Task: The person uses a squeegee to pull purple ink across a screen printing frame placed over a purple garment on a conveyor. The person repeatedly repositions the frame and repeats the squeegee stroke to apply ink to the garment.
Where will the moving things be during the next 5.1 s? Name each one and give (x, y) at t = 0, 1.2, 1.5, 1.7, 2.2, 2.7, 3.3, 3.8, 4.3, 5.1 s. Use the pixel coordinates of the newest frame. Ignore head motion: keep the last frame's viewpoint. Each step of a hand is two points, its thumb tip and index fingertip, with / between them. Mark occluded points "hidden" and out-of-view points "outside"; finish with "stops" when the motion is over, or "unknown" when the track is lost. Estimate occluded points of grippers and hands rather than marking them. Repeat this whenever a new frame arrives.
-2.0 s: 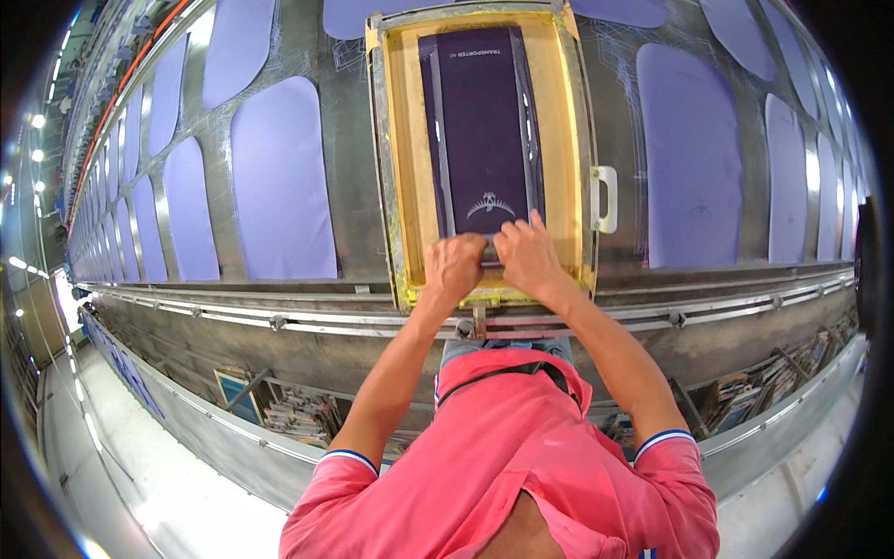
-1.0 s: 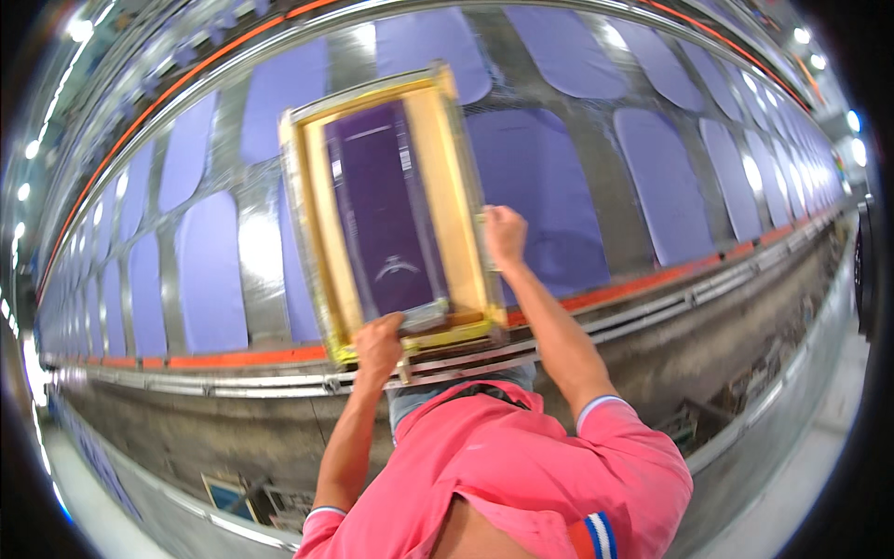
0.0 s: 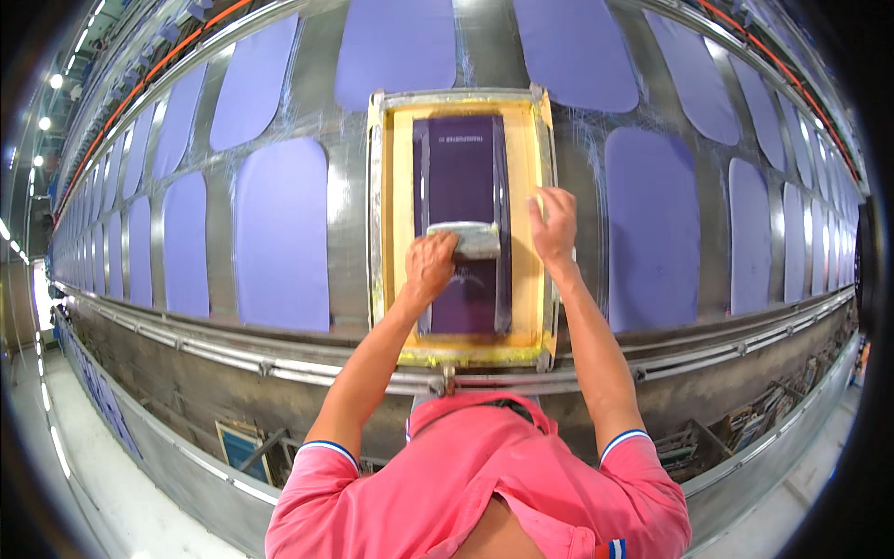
yellow screen printing frame: (462, 224) (462, 224) (462, 224) (462, 224) (462, 224) (462, 224) (380, 209) (306, 220) (308, 229) (303, 231)
grey squeegee: (464, 240) (462, 335) (464, 199) (464, 113) (466, 208) (469, 330) (386, 328) (291, 321) (292, 277) (290, 166)
left hand: (444, 254)/(454, 238) (448, 335)/(454, 331) (447, 201)/(455, 196) (445, 118)/(453, 113) (449, 213)/(457, 207) (448, 336)/(458, 327) (365, 337)/(374, 326) (269, 324)/(278, 316) (278, 285)/(283, 278) (276, 172)/(284, 169)
right hand: (529, 202)/(537, 190) (478, 333)/(477, 331) (482, 200)/(478, 199) (482, 115)/(480, 114) (485, 203)/(481, 204) (530, 267)/(544, 248) (487, 227)/(489, 232) (369, 233)/(376, 236) (347, 221)/(358, 213) (300, 164)/(301, 163)

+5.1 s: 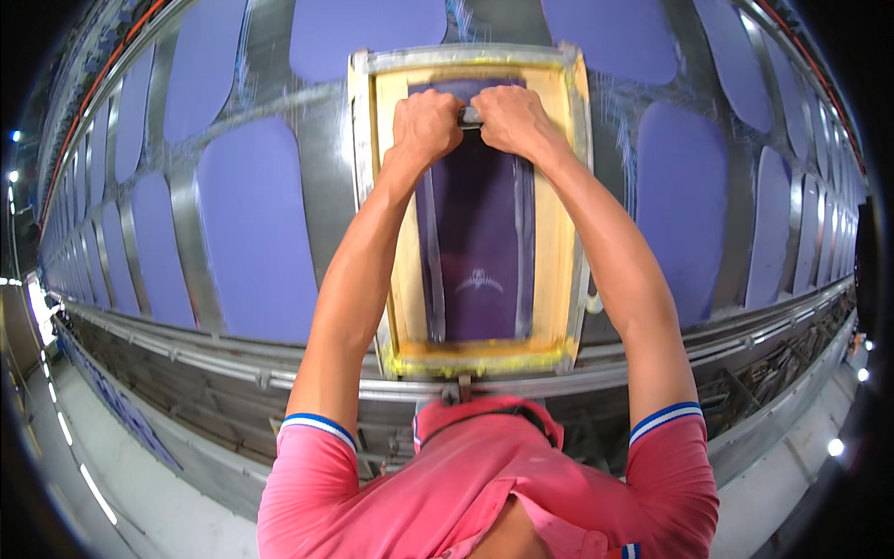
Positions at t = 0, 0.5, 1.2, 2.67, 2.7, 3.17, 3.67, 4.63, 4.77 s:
yellow screen printing frame: (472, 210) (472, 210) (472, 210) (356, 206) (346, 207) (323, 207) (324, 212) (303, 222) (303, 222)
grey squeegee: (469, 117) (473, 339) (473, 71) (377, 343) (367, 343) (275, 222) (262, 210) (277, 173) (279, 122)
left hand: (444, 123)/(453, 119) (456, 340)/(467, 330) (450, 77)/(461, 72) (355, 353)/(361, 341) (342, 350)/(350, 337) (255, 232)/(267, 218) (252, 229)/(252, 219) (267, 184)/(270, 180) (265, 133)/(268, 127)
right hand: (493, 118)/(489, 115) (489, 337)/(485, 330) (496, 77)/(491, 74) (485, 226)/(488, 230) (470, 226)/(474, 233) (412, 234)/(419, 235) (413, 237)/(421, 237) (286, 177)/(296, 156) (284, 135)/(287, 116)

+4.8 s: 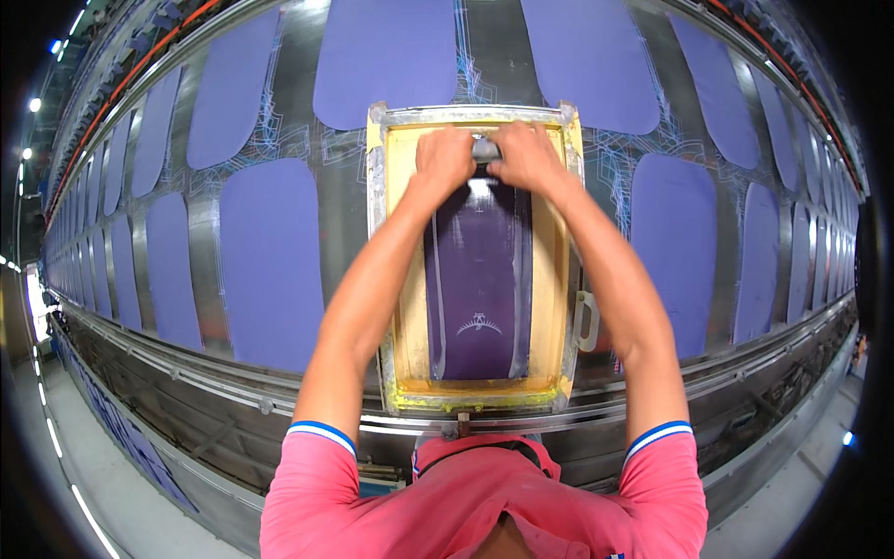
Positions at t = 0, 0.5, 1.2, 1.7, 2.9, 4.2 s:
yellow screen printing frame: (478, 254) (478, 254) (478, 254) (478, 254) (471, 241) (302, 261)
grey squeegee: (483, 150) (480, 193) (480, 301) (484, 134) (484, 360) (302, 306)
left hand: (460, 157)/(462, 151) (459, 195)/(470, 189) (460, 304)/(470, 298) (461, 138)/(470, 131) (457, 365)/(467, 353) (289, 316)/(294, 310)
right hand: (492, 165)/(496, 146) (503, 195)/(500, 191) (500, 305)/(497, 298) (508, 140)/(505, 139) (601, 250)/(598, 262) (370, 254)/(389, 240)

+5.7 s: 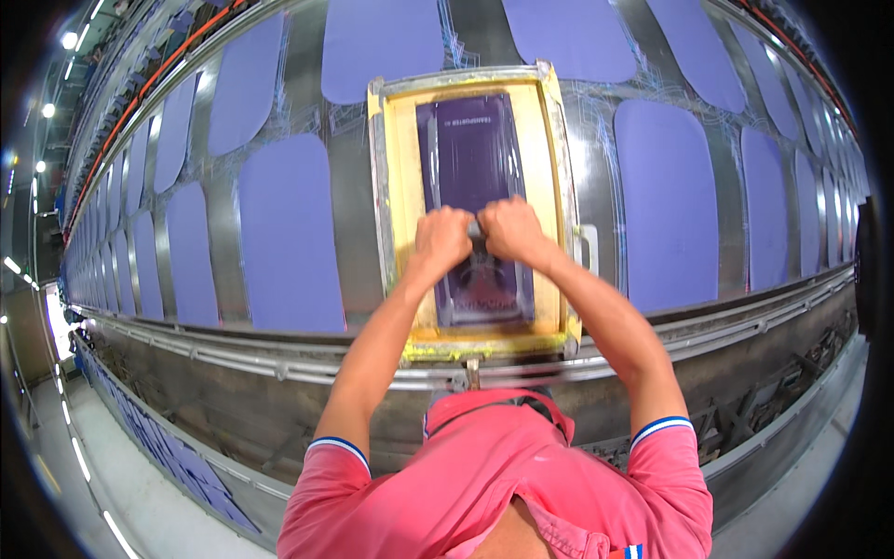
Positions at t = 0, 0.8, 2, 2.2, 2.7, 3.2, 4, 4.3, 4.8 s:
yellow screen printing frame: (474, 210) (474, 210) (333, 216) (315, 225) (323, 229) stops
grey squeegee: (475, 229) (476, 237) (342, 326) (318, 327) (315, 313) (307, 130) (313, 327) (303, 244) (305, 135)
left hand: (458, 232)/(466, 228) (459, 235)/(464, 236) (320, 334)/(330, 319) (296, 333)/(307, 319) (304, 326)/(308, 311) (292, 133)/(298, 131) (302, 328)/(306, 328) (291, 244)/(298, 242) (289, 139)/(295, 135)
right hand: (493, 234)/(494, 231) (494, 235)/(489, 231) (428, 225)/(435, 239) (399, 230)/(407, 240) (399, 229)/(415, 223) (316, 131)/(315, 124) (324, 332)/(322, 326) (313, 243)/(316, 241) (318, 134)/(318, 131)

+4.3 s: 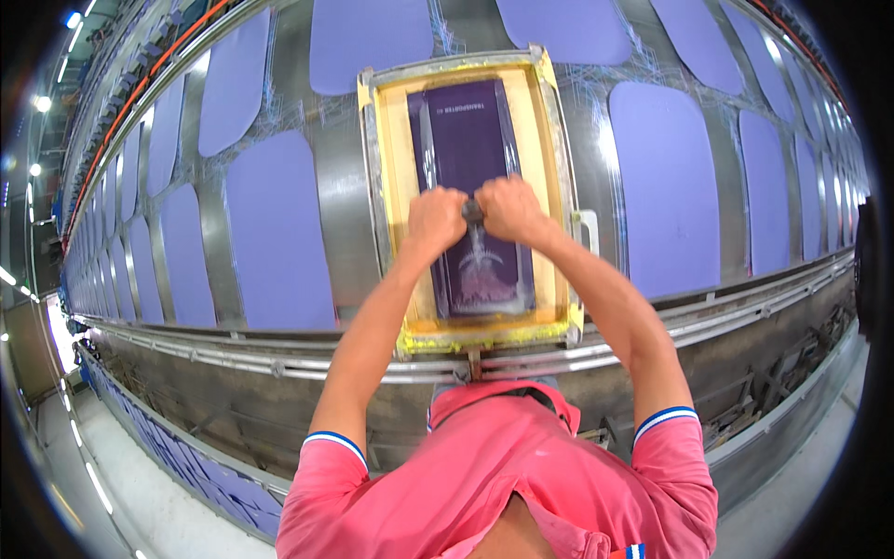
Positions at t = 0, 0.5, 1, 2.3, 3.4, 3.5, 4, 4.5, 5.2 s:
yellow screen printing frame: (472, 200) (472, 200) (472, 200) (313, 212) (316, 221) stops
grey squeegee: (472, 211) (462, 86) (480, 315) (312, 317) (290, 111) (290, 108) (302, 276) (294, 214) (293, 160)
left hand: (455, 211)/(463, 209) (441, 87)/(446, 86) (465, 318)/(476, 311) (286, 323)/(299, 310) (278, 120)/(280, 115) (277, 117)/(281, 112) (290, 276)/(293, 275) (282, 219)/(287, 216) (278, 169)/(285, 161)
right hand: (489, 210)/(489, 208) (483, 87)/(479, 84) (495, 317)/(491, 308) (382, 217)/(389, 216) (298, 116)/(299, 107) (300, 110)/(303, 102) (315, 274)/(313, 270) (306, 213)/(309, 211) (306, 158)/(307, 155)

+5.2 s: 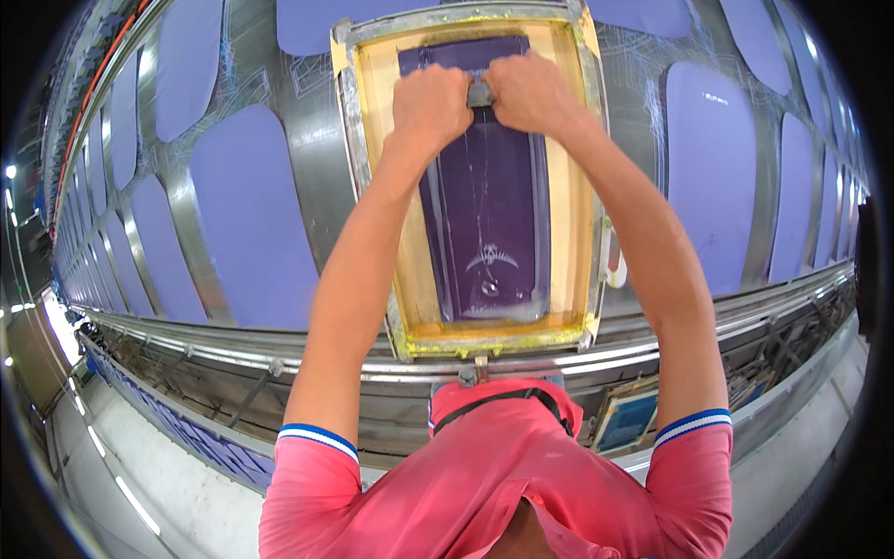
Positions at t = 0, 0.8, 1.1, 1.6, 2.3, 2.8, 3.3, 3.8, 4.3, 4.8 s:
yellow screen printing frame: (478, 182) (482, 176) (452, 165) (288, 199) (298, 209) stops
grey squeegee: (479, 94) (506, 311) (479, 320) (303, 320) (280, 234) (261, 77) (286, 258) (277, 221) (264, 91) (297, 307)
left hand: (454, 103)/(462, 92) (480, 316)/(485, 308) (447, 326)/(456, 313) (283, 325)/(289, 314) (272, 252)/(271, 237) (243, 93)/(254, 76) (274, 262)/(277, 257) (263, 228)/(269, 220) (245, 105)/(258, 85) (287, 314)/(294, 301)
right hand: (507, 95)/(500, 90) (617, 185)/(618, 180) (611, 184)/(609, 180) (378, 207)/(387, 205) (287, 204)/(297, 186) (274, 81)/(275, 71) (299, 256)/(297, 252) (292, 220)/(296, 217) (277, 90)/(279, 84) (309, 312)/(308, 305)

